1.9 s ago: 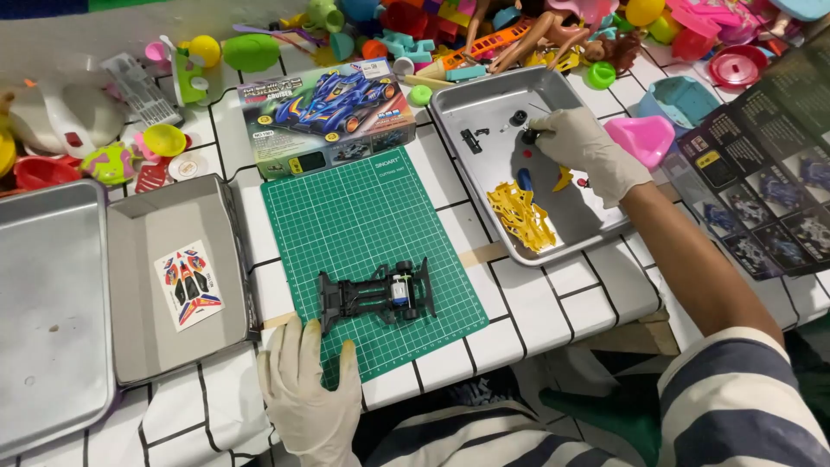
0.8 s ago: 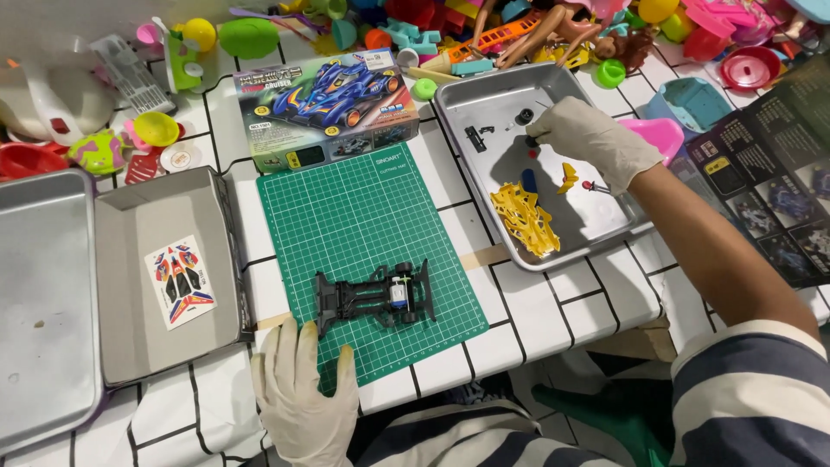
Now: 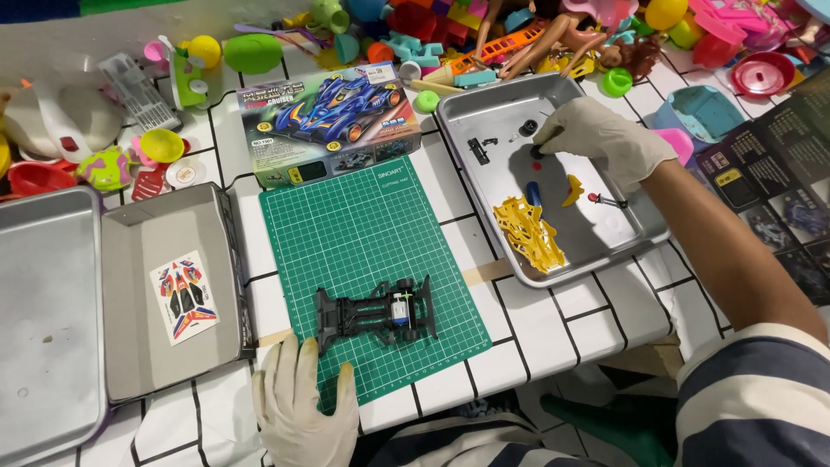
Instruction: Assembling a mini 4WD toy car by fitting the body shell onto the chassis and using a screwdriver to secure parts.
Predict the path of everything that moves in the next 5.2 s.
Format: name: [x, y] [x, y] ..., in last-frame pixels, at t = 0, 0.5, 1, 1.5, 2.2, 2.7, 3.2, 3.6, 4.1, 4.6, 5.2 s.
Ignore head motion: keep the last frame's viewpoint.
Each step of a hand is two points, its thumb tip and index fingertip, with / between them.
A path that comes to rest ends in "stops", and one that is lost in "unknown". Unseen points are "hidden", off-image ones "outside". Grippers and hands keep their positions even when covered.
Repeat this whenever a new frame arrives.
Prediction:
small black wheel: [537, 152] [534, 152] [535, 151] [535, 151] [535, 151] [535, 151] [535, 150] [540, 154] [538, 205] [468, 378] [448, 405]
thin metal axle: [543, 114] [543, 114] [543, 114] [543, 114] [543, 114] hidden hidden hidden hidden [506, 404] hidden
left hand: [343, 364]/[312, 344] [341, 360]/[311, 341] [353, 367]/[319, 348] [353, 363]/[321, 346] [354, 370]/[317, 347] [351, 371]/[314, 349] [349, 372]/[313, 349] [349, 374]/[313, 350] [381, 397]/[357, 372] [457, 382]/[455, 365] [437, 409]/[432, 371]
right hand: [544, 149]/[536, 143] [543, 151]/[537, 148] [548, 140]/[536, 147] [543, 151]/[534, 138] [586, 113]/[568, 112] [572, 119]/[554, 108] [544, 149]/[543, 140] [539, 153]/[542, 146] [544, 213]/[557, 211] [513, 337]/[521, 328] [494, 400]/[483, 345]

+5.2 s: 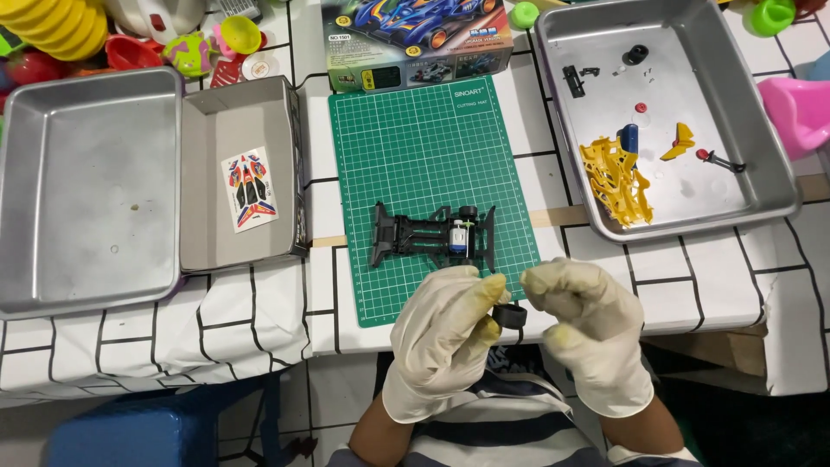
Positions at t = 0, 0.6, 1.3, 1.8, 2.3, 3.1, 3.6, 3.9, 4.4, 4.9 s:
black toy car chassis: [432, 236] [432, 236] [432, 236] [432, 236] [432, 236] [432, 236] [432, 236] [432, 236] [438, 243] [457, 244]
small black wheel: [510, 315] [524, 344] [465, 275] [469, 271] [476, 268] [483, 287] [428, 275] [482, 289] [500, 273] [493, 298]
thin metal axle: hidden hidden [493, 296] [476, 281] [476, 276] [457, 279] [446, 281] hidden hidden hidden
left hand: [493, 321]/[496, 280] [516, 347]/[514, 326] [470, 287]/[458, 261] [468, 281]/[456, 268] [478, 279]/[461, 267] [477, 288]/[472, 275] [432, 285]/[413, 263] [459, 298]/[475, 274] [402, 273]/[385, 216] [437, 303]/[412, 231]
right hand: [549, 333]/[545, 279] [522, 338]/[519, 316] [487, 287]/[478, 273] [490, 281]/[477, 265] [495, 278]/[481, 262] [488, 291]/[480, 280] [464, 296]/[474, 240] [480, 311]/[490, 266] [497, 277]/[494, 262] [500, 294]/[486, 292]

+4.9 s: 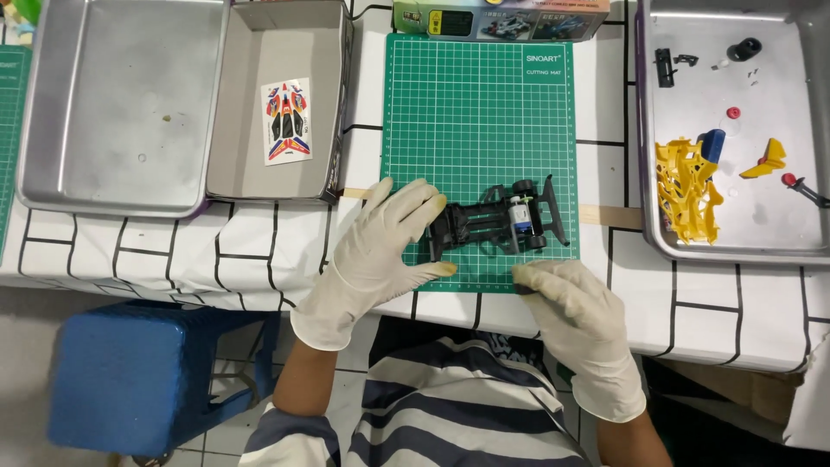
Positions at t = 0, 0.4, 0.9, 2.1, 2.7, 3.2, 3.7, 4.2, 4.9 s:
black toy car chassis: [493, 222] [491, 221] [494, 222] [482, 224] [500, 212] [520, 200] [516, 201] [514, 209] [532, 201]
small black wheel: [524, 287] [588, 244] [788, 172] stops
small black plastic cover: [664, 67] [664, 67] [664, 67] [672, 87] [679, 79] [696, 91] [536, 161] [521, 170] hidden
left hand: [459, 278]/[449, 199] [454, 263]/[450, 194] [450, 258]/[447, 196] [440, 232]/[418, 179] [451, 189]/[459, 171] [508, 175]/[509, 161] [512, 184]/[511, 158] [518, 169]/[511, 155] [531, 181]/[543, 149]
right hand: [530, 284]/[518, 279] [592, 251]/[592, 229] [801, 173]/[777, 149] [684, 102]/[674, 80] [672, 113]/[671, 61] [695, 110]/[692, 87] [543, 170]/[535, 142] [530, 174]/[525, 154] [541, 204]/[546, 181]

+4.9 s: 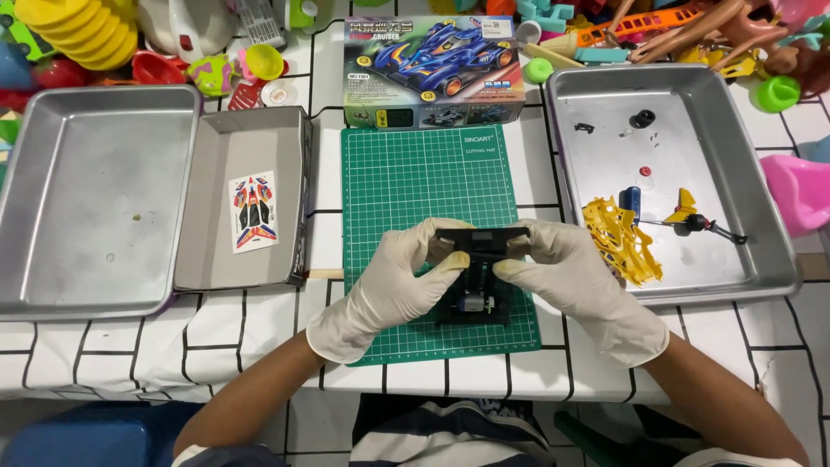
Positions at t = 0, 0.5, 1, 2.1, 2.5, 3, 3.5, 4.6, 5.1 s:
black toy car chassis: [479, 272] [482, 279] [462, 239] [430, 256] [443, 269] [459, 276] [485, 289] [483, 297] [486, 305]
small black wheel: [696, 223] [696, 223] [696, 223] [702, 214] [531, 268] [520, 265] [528, 263] [522, 265] [525, 276]
thin metal axle: [663, 223] [663, 223] hidden hidden hidden [499, 262] hidden hidden hidden
left hand: [473, 256]/[479, 229] [476, 261]/[484, 241] [444, 218]/[439, 195] [430, 223]/[442, 222] [446, 241]/[450, 233] [466, 259]/[458, 238] [483, 287]/[482, 297] [477, 299]/[470, 318] [489, 315]/[478, 306]
right hand: [488, 273]/[489, 253] [496, 271]/[509, 264] [553, 208]/[549, 185] [681, 219]/[685, 197] [510, 268]/[515, 249] [500, 278]/[516, 245] [517, 272]/[537, 247] [521, 277]/[530, 247] [528, 294]/[530, 266]

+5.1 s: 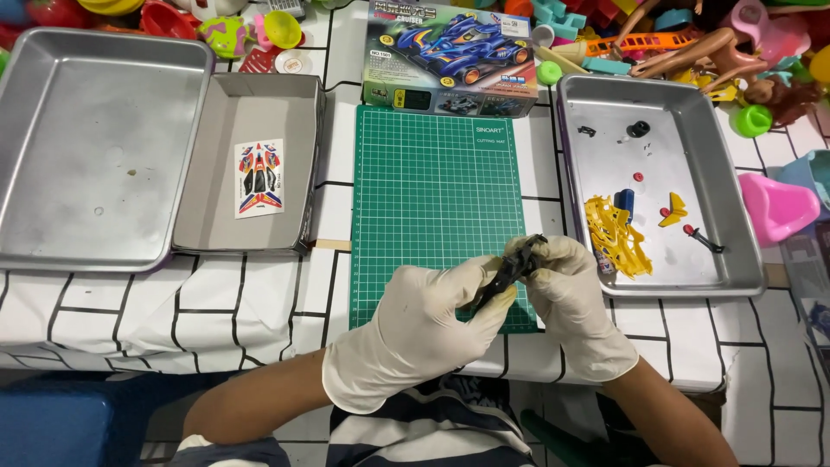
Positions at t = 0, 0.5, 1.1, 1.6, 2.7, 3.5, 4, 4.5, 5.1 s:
black toy car chassis: [498, 283] [475, 249] [469, 226] [471, 237] [474, 236] [476, 239] [465, 227] [459, 239] [456, 197]
small black wheel: [532, 261] [511, 224] hidden hidden hidden hidden hidden hidden [473, 210]
small black wheel: [638, 128] [638, 128] [638, 128] [638, 128] [514, 200] [495, 219] [492, 214] [488, 222] [456, 170]
left hand: [506, 289]/[498, 279] [482, 222]/[453, 214] [500, 247]/[437, 237] [484, 279]/[474, 214] [481, 283]/[490, 214] [481, 279]/[491, 217] [464, 292]/[460, 182] [428, 272]/[440, 193] [429, 236]/[403, 163]
right hand: [535, 278]/[538, 252] [517, 239]/[515, 224] [516, 274]/[510, 245] [653, 165]/[649, 161] [513, 203]/[512, 186] [495, 222]/[498, 207] [475, 258]/[491, 197] [470, 281]/[476, 202] [529, 229]/[537, 163]

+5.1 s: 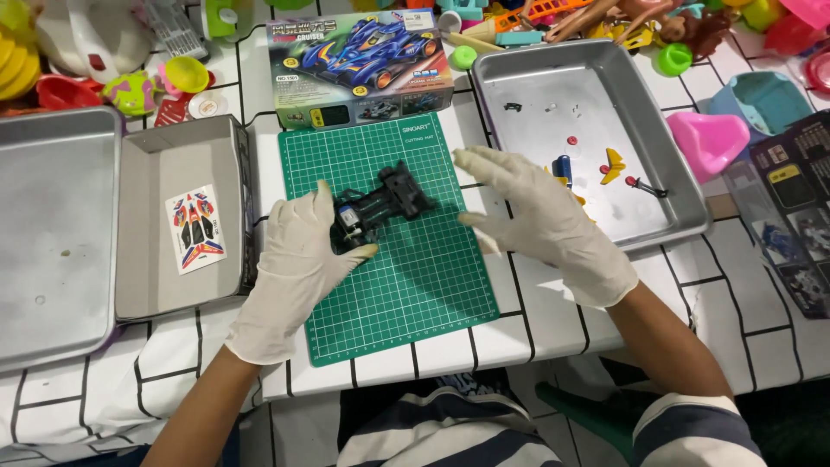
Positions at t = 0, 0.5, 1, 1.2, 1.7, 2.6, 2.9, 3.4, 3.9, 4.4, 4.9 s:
black toy car chassis: [376, 208] [399, 238] [401, 230] [402, 228] [405, 232] [355, 239] stops
small black wheel: [412, 211] [412, 204] [407, 192] stops
small black wheel: [388, 175] [365, 206] stops
yellow car body shell: [558, 204] [558, 204] [558, 207] [565, 206] [591, 189] [610, 170] [523, 246] [417, 254] [406, 231] [422, 254] [426, 298]
small yellow wing piece: [613, 166] [613, 166] [613, 166] [613, 166] [613, 166] [555, 272] [525, 328] [476, 308] [518, 290] [472, 307] [480, 323]
left hand: [374, 246]/[328, 183] [405, 283]/[388, 211] [420, 271]/[399, 222] [422, 275]/[396, 228] [413, 267]/[394, 226] [486, 353]/[489, 324] [494, 275]/[487, 256] [444, 281]/[415, 244] [395, 257]/[404, 235] [449, 295]/[427, 255] [445, 329]/[429, 300]
right hand: [464, 219]/[452, 155] [566, 173]/[576, 169] [547, 202]/[558, 170] [564, 199]/[559, 160] [642, 151]/[640, 134] [611, 170]/[612, 150] [530, 321]/[526, 314] [455, 307]/[474, 294] [512, 291]/[509, 264] [466, 310]/[500, 270] [484, 332]/[542, 255]

